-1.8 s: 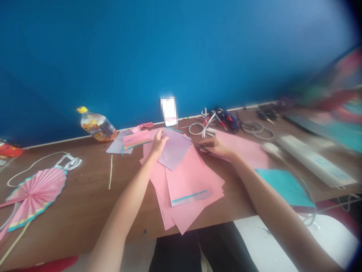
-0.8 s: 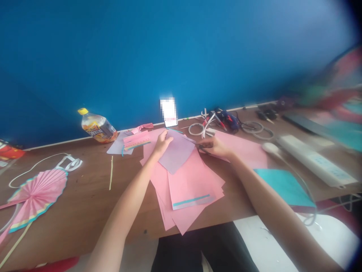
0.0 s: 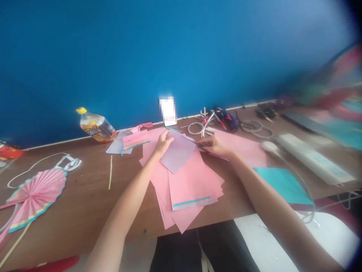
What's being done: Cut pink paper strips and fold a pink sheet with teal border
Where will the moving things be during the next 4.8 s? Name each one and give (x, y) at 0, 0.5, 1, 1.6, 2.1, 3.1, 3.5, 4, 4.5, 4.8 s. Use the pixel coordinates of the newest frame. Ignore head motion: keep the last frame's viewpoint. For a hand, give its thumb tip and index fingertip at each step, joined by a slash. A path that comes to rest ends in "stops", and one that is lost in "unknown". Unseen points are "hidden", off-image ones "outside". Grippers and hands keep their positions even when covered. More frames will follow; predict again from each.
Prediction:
lavender paper sheet: (178, 152) (177, 152) (178, 155) (178, 155) (179, 158) (179, 158) (180, 159) (180, 159) (181, 160) (173, 161)
left hand: (174, 138)/(174, 135) (176, 136)/(174, 138) (179, 138)/(180, 138) (178, 136)/(180, 137) (180, 138)/(180, 141) (182, 138)/(181, 142) (183, 139)/(183, 142) (183, 139)/(183, 141) (183, 139)/(182, 142) (178, 139)/(176, 143)

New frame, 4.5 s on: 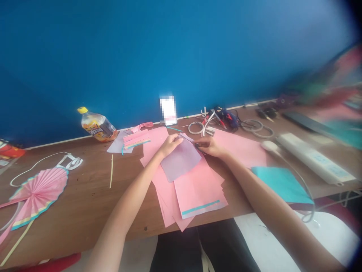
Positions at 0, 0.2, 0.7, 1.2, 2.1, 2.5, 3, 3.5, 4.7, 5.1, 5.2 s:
black-handled scissors: (195, 143) (195, 143) (195, 144) (195, 144) (195, 147) (199, 140) (200, 140) (203, 140) (203, 140) hidden hidden
lavender paper sheet: (181, 159) (173, 160) (140, 153) (117, 174) stops
pink sheet with teal borders: (194, 184) (194, 184) (194, 184) (194, 184) (194, 184) (194, 184) (176, 180) (177, 187) (177, 185) (189, 166) (192, 165)
thin lavender paper strip: (187, 138) (187, 138) (187, 138) (187, 138) (182, 136) (167, 129) (178, 134) (181, 134) hidden hidden hidden
left hand: (183, 139)/(183, 141) (179, 138)/(176, 142) (154, 137)/(152, 139) (146, 134)/(147, 132) (176, 132)/(177, 136) (160, 129)/(162, 133) (173, 140)/(170, 138) (174, 136)/(175, 140) (178, 140)/(179, 144) (177, 148)/(181, 144) (176, 141)/(179, 138)
right hand: (197, 148)/(192, 143) (197, 148)/(192, 143) (196, 149)/(191, 144) (196, 148)/(191, 143) (196, 149)/(189, 143) (203, 142)/(196, 137) (202, 140)/(193, 137) (181, 157)/(180, 150) (185, 154)/(186, 154) (198, 139)/(198, 139) (199, 138)/(200, 137)

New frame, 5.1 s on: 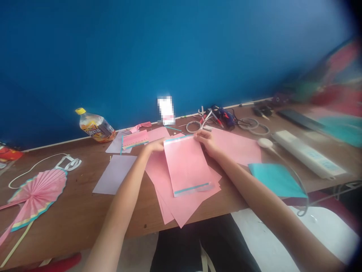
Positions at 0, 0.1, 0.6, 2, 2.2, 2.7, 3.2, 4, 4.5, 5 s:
pink sheet with teal borders: (187, 164) (189, 162) (189, 167) (194, 165) (193, 167) (193, 171) (194, 172) (192, 170) (198, 163) (193, 166)
left hand: (175, 147)/(179, 143) (174, 140)/(177, 138) (182, 145)/(182, 142) (180, 142)/(177, 145) (182, 143)/(183, 143) (187, 146)/(183, 148) (188, 146)/(183, 148) (187, 145)/(184, 146) (182, 141)/(179, 145) (181, 140)/(177, 147)
right hand: (196, 137)/(196, 137) (197, 136)/(197, 135) (195, 138)/(193, 133) (195, 138)/(195, 129) (194, 139)/(193, 130) (190, 145)/(188, 134) (190, 144)/(190, 134) (192, 142)/(190, 132) (200, 136)/(196, 132) (190, 141)/(185, 138)

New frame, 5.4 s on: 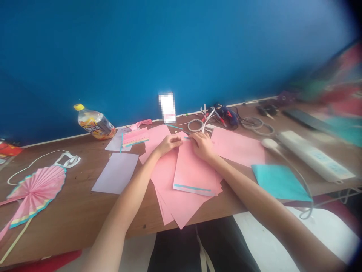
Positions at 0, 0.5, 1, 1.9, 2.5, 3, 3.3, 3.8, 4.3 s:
right hand: (194, 140)/(189, 140) (188, 142)/(185, 138) (188, 143)/(184, 138) (188, 142)/(184, 139) (188, 143)/(186, 137) (188, 145)/(182, 136) stops

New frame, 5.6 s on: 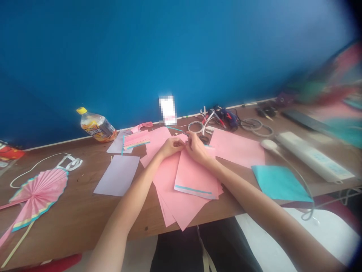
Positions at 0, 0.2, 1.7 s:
pink sheet with teal borders: (196, 172) (195, 170) (174, 138)
left hand: (185, 147)/(185, 146) (185, 146)/(184, 145) (158, 129)/(160, 129)
right hand: (189, 143)/(186, 133) (193, 142)/(191, 131) (233, 125)/(231, 125)

